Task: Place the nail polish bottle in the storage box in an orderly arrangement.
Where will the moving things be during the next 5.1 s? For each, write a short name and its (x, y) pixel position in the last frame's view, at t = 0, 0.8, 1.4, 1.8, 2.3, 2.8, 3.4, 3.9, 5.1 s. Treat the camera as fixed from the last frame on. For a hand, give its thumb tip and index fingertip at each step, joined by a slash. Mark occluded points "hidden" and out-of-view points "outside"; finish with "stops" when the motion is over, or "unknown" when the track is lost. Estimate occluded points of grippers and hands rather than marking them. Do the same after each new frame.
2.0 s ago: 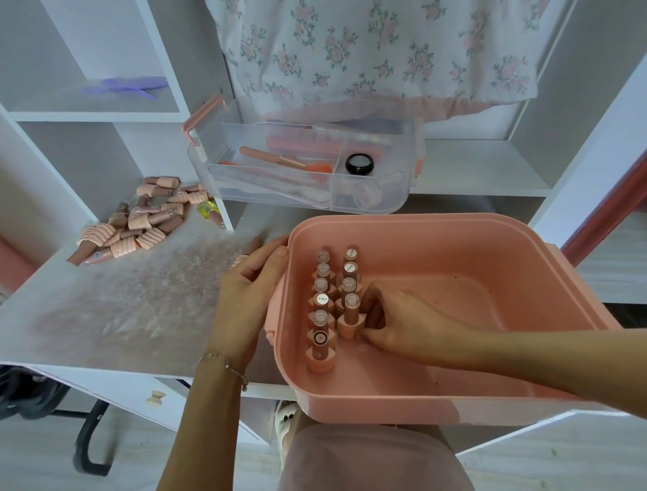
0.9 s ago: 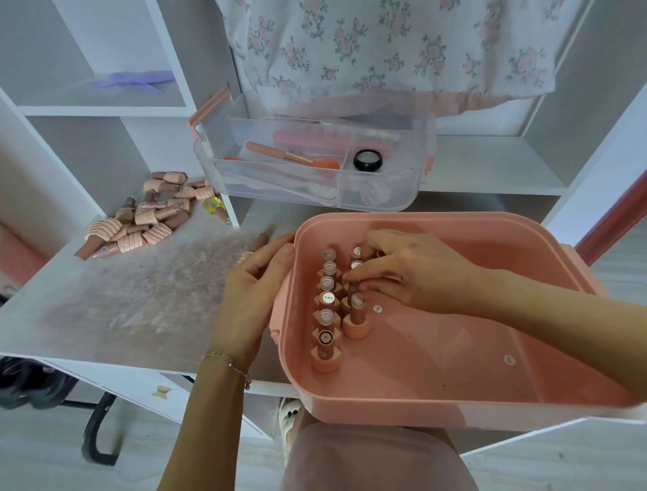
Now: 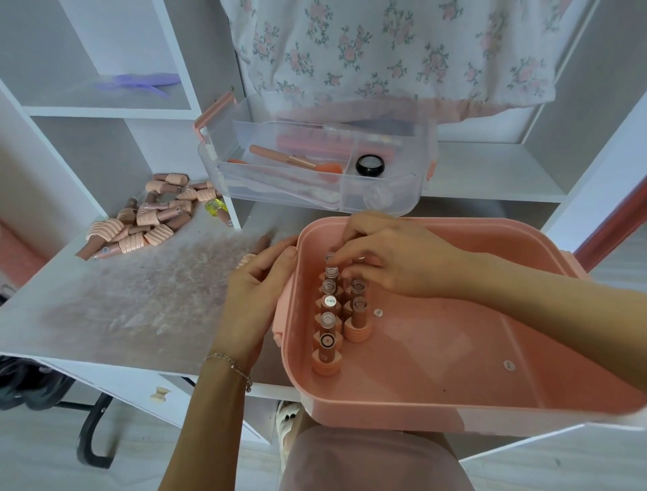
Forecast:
right hand: (338, 269)/(323, 260) (329, 280)/(318, 283) (328, 276)/(319, 282) (327, 290)/(306, 283) (329, 298)/(317, 295) (328, 301)/(315, 296) (328, 314)/(314, 317) (333, 308)/(328, 312) (328, 336)/(321, 332)

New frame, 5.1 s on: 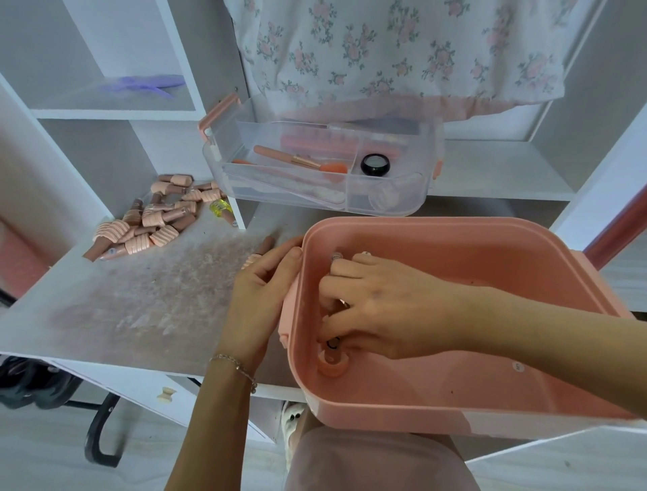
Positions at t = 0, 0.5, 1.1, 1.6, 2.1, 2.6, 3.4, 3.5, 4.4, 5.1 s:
peach nail polish bottle with white-labelled cap: (258, 254) (258, 254) (258, 254) (258, 254) (258, 254) (258, 254) (258, 254) (258, 254) (258, 254) (259, 272)
left hand: (301, 250)/(315, 235) (300, 250)/(313, 234) (300, 250)/(312, 236) (299, 252)/(313, 237) (300, 248)/(314, 233) (302, 248)/(316, 235) (299, 248)/(314, 237) (300, 248)/(315, 238) (307, 252)/(314, 239) (130, 254)/(129, 244)
right hand: (334, 338)/(327, 334) (340, 325)/(326, 332) (345, 343)/(328, 345) (366, 278)/(344, 271) (379, 313)/(380, 302) (354, 327)/(369, 310) (359, 322)/(366, 310) (359, 322)/(367, 309) (357, 247)/(367, 274) (253, 267)/(259, 263)

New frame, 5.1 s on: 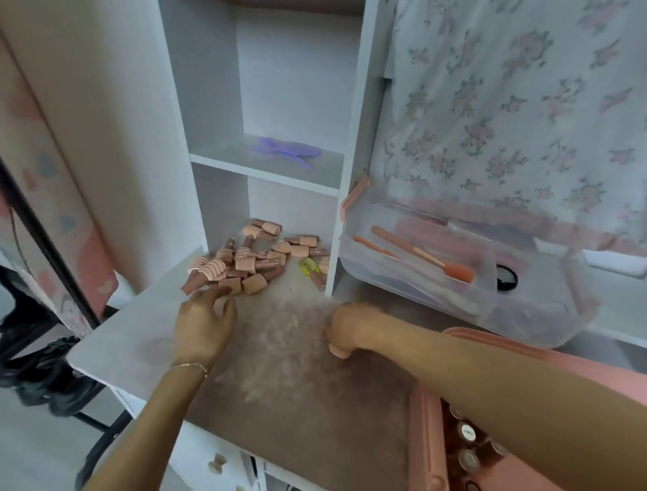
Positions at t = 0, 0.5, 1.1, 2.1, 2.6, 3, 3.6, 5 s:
peach nail polish bottle with white-labelled cap: (339, 346) (315, 328) (315, 309) outside outside outside outside outside
ribbed peach nail polish bottle with white-labelled cap: (203, 273) (209, 273) (229, 280) (395, 415) (412, 405) (417, 407) (424, 401) (446, 383)
left hand: (228, 301)/(227, 289) (210, 285)/(194, 274) (208, 260)/(219, 278) (395, 392)/(409, 360) (414, 397)/(424, 361) (412, 396)/(426, 363) (422, 392)/(433, 358) (448, 376)/(431, 335)
right hand: (342, 345)/(344, 339) (308, 327)/(313, 322) (291, 300)/(286, 291) outside/(483, 486) outside outside outside (507, 441)/(525, 463)

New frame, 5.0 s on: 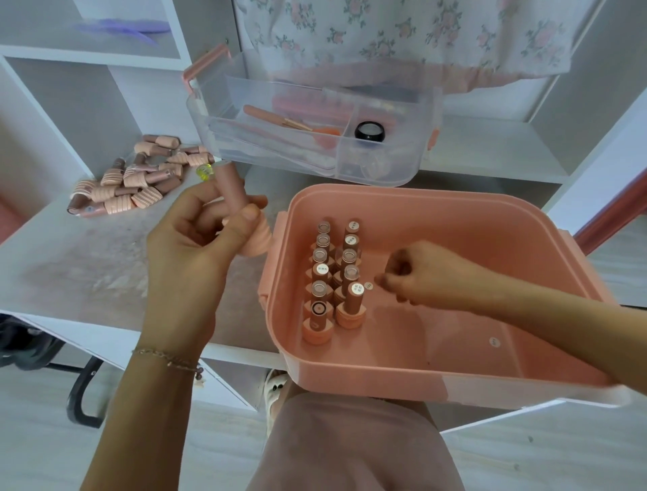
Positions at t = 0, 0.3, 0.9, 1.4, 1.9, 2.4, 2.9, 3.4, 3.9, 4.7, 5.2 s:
ribbed peach nail polish bottle with white-labelled cap: (242, 209) (293, 228) (353, 288) (364, 330) (372, 337) (363, 335) stops
left hand: (258, 207)/(247, 176) (304, 225)/(293, 211) (307, 226)/(307, 212) (278, 240)/(281, 213) (278, 237)/(283, 213) (280, 238)/(286, 217) (279, 239)/(285, 216) stops
right hand: (371, 276)/(387, 290) (330, 255)/(323, 238) (356, 310)/(356, 313) (365, 346)/(363, 335) (367, 347)/(386, 341) (370, 350)/(378, 343) (363, 278)/(336, 264) (357, 294)/(341, 289) (352, 295)/(336, 291) (360, 289)/(331, 278) (364, 325)/(347, 317)

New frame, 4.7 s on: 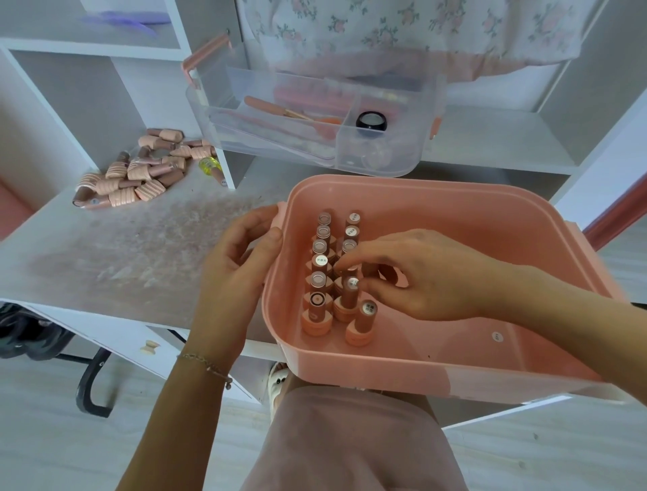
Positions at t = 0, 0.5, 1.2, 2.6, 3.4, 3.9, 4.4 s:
ribbed peach nail polish bottle with white-labelled cap: (363, 324) (360, 325) (347, 319) stops
left hand: (276, 230)/(281, 205) (274, 229)/(278, 208) (273, 228)/(281, 208) (275, 230)/(284, 211) (273, 229)/(279, 208) (272, 233)/(277, 211) (194, 187)/(205, 174)
right hand: (358, 279)/(329, 269) (361, 316)/(344, 307) (347, 308)/(336, 297) (350, 291)/(330, 276) (316, 304)/(313, 296) (354, 218)/(344, 217) (247, 184)/(234, 183)

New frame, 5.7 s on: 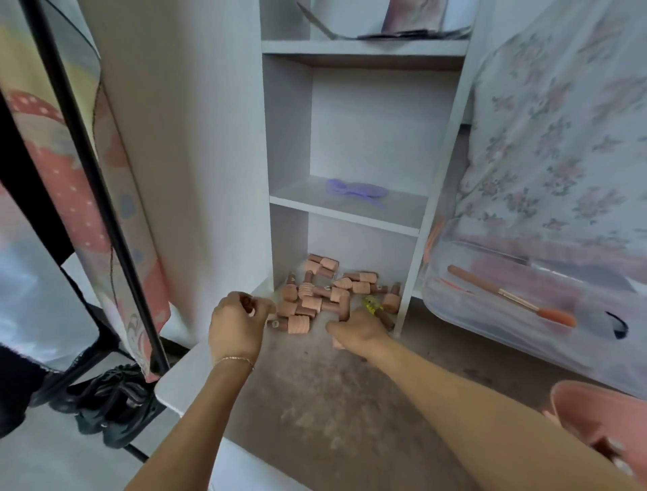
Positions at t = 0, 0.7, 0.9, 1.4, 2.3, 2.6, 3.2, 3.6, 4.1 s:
ribbed peach nail polish bottle with brown cap: (343, 318) outside outside outside (644, 487) (645, 486) (640, 483) (644, 483) outside
peach nail polish bottle with dark-topped cap: (249, 305) (520, 396) (591, 439) (614, 423) outside (636, 437) (640, 439) (645, 443) outside
left hand: (259, 296)/(253, 304) (558, 352)/(529, 370) (601, 352)/(607, 360) (633, 399)/outside outside outside outside outside outside
right hand: (328, 323)/(335, 331) outside outside outside (638, 488)/(631, 478) (635, 487)/(634, 479) (629, 482)/(620, 466) (627, 481)/(620, 464) outside

